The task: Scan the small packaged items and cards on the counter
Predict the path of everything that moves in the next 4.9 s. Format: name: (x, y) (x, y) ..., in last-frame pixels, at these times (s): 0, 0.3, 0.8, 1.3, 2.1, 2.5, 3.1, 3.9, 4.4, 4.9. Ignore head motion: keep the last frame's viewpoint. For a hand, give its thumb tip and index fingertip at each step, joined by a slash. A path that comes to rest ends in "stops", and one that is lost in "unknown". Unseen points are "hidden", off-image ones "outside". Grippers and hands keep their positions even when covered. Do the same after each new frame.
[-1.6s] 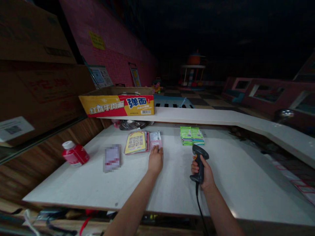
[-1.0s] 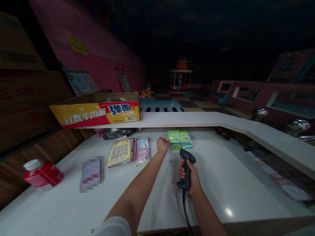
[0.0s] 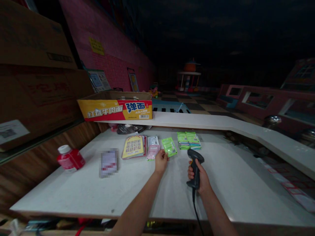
black barcode scanner: (195, 167) (195, 172) (196, 173) (195, 165) (196, 164) (196, 165) (196, 164) (206, 165) stops
green sachet: (169, 146) (170, 147) (170, 147) (171, 147) (154, 139) stops
left hand: (169, 153)/(168, 154) (168, 153)/(167, 155) (169, 154)/(169, 154) (168, 153)/(168, 154) (156, 138)/(156, 137) unknown
right hand: (194, 159)/(190, 163) (188, 165)/(189, 169) (192, 164)/(190, 169) (195, 159)/(191, 161) (196, 158)/(192, 160) (196, 158)/(191, 160) (196, 157)/(191, 160) (209, 158)/(203, 159) stops

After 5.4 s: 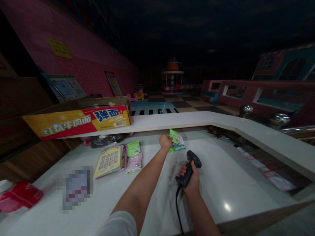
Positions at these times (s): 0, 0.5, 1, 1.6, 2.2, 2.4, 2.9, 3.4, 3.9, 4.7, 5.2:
black barcode scanner: (190, 168) (188, 169) (176, 181) (177, 193) (179, 173) (181, 175) (181, 175) (181, 174) (180, 174) (182, 171) (182, 171)
green sachet: (174, 137) (153, 154) (152, 155) (152, 155) (154, 156) (145, 159) (131, 165) stops
left hand: (171, 138)/(170, 139) (153, 160)/(152, 157) (152, 161)/(151, 159) (152, 161)/(152, 160) (151, 160)/(149, 162) (141, 162)/(140, 164) (132, 166)/(132, 170) (136, 177)/(136, 171) (139, 173)/(145, 164) (157, 150)/(157, 149) unknown
right hand: (191, 161)/(187, 163) (189, 161)/(185, 163) (170, 175)/(172, 177) (168, 189)/(173, 193) (178, 167)/(175, 170) (179, 167)/(176, 170) (179, 167)/(176, 170) (179, 167)/(177, 170) (178, 167)/(176, 170) (182, 164)/(178, 167) (182, 163)/(178, 166)

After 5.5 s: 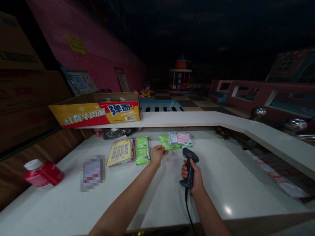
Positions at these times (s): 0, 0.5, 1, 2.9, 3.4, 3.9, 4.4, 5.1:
black barcode scanner: (190, 167) (186, 171) (187, 180) (186, 169) (185, 168) (187, 167) (195, 165) (195, 166)
green sachet: (165, 142) (157, 149) (160, 149) hidden (140, 142) stops
pink sachet: (183, 138) (183, 138) (183, 138) (183, 138) (183, 138) (183, 138) (184, 138) (172, 136)
left hand: (167, 146)/(164, 149) (157, 155)/(160, 153) (158, 155)/(159, 159) unknown
right hand: (189, 160)/(185, 162) (184, 163)/(180, 166) (180, 173)/(182, 176) (185, 161)/(181, 164) (185, 161)/(181, 164) (187, 160)/(183, 162) (197, 158)/(192, 159) (196, 158)/(191, 160)

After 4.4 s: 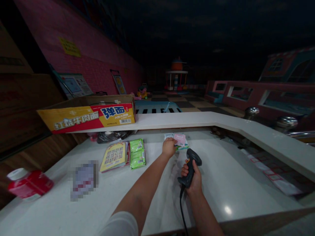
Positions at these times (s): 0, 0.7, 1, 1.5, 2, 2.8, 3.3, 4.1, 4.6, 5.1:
black barcode scanner: (191, 167) (190, 168) (190, 168) (186, 170) (178, 183) (182, 171) (185, 171) stops
pink sachet: (180, 140) (167, 138) (158, 155) (157, 155) (155, 152) (159, 153) (145, 155) (136, 158) stops
left hand: (176, 147)/(178, 143) (166, 139)/(165, 141) (156, 156)/(154, 158) (157, 159)/(154, 156) (152, 158)/(151, 158) (154, 158)/(154, 160) (143, 158)/(142, 160) (140, 170)/(141, 161) (138, 163)/(139, 154) (117, 154)/(110, 157)
right hand: (193, 160)/(188, 161) (192, 160)/(187, 162) (190, 161)/(186, 163) (185, 162)/(183, 165) (175, 173)/(173, 178) (181, 162)/(178, 167) (184, 163)/(181, 166) stops

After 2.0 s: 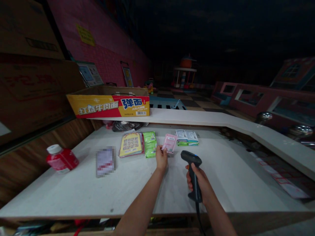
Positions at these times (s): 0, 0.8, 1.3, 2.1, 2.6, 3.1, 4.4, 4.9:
black barcode scanner: (193, 172) (195, 162) (197, 163) (197, 164) (198, 164) (197, 164) (196, 162) (196, 161)
pink sachet: (169, 144) (173, 144) (160, 145) (151, 147) stops
left hand: (165, 148)/(164, 148) (168, 149)/(167, 150) (159, 147)/(156, 149) (154, 158)/(155, 150) (153, 151)/(154, 144) (132, 142)/(125, 143) (176, 136)/(175, 136) (179, 138)/(176, 138)
right hand: (191, 163)/(187, 167) (195, 154)/(191, 158) (197, 156)/(193, 158) (197, 157)/(194, 160) (197, 158)/(194, 159) (196, 158)/(193, 159) (196, 154)/(192, 157) (197, 153)/(192, 157)

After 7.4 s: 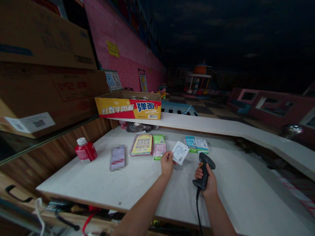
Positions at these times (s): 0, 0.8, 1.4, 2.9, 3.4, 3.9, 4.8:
black barcode scanner: (205, 170) (205, 170) (205, 169) (207, 168) (206, 169) (213, 179) (211, 170)
white sachet: (180, 152) (160, 149) stops
white sachet: (201, 142) (201, 142) (201, 142) (185, 147) (186, 161) (183, 154) (185, 154)
left hand: (173, 152)/(173, 154) (163, 157)/(161, 153) (168, 160)/(167, 150) (183, 146)/(180, 148) (184, 155)/(180, 155) (182, 155)/(177, 150) (183, 156)/(179, 154)
right hand: (205, 163)/(201, 164) (206, 164)/(202, 165) (206, 163)/(202, 164) (208, 161)/(203, 163) (207, 161)/(203, 164) (206, 176)/(206, 177) (211, 163)/(205, 165)

